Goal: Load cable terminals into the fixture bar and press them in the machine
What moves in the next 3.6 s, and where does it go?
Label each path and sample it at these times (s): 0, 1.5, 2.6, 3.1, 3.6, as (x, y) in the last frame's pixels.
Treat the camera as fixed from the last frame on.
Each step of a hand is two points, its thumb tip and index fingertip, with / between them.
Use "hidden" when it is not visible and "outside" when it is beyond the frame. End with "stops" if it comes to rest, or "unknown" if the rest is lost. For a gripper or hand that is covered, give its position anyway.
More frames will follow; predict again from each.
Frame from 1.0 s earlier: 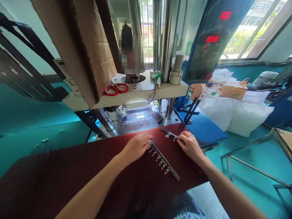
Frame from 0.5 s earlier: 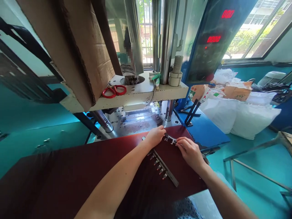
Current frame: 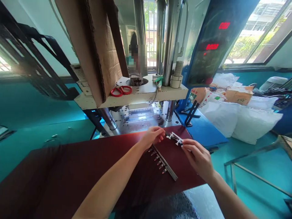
metal fixture bar with terminals: (163, 161) (163, 161) (163, 161) (163, 161) (162, 153)
left hand: (164, 129)/(165, 133) (130, 110)/(129, 110) unknown

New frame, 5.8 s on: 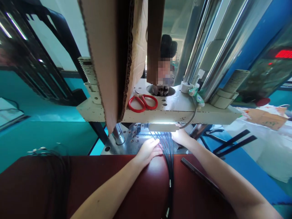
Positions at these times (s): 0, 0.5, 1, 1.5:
left hand: (161, 140)/(161, 143) (148, 137)/(153, 131) (147, 137)/(154, 129) (149, 136)/(155, 129)

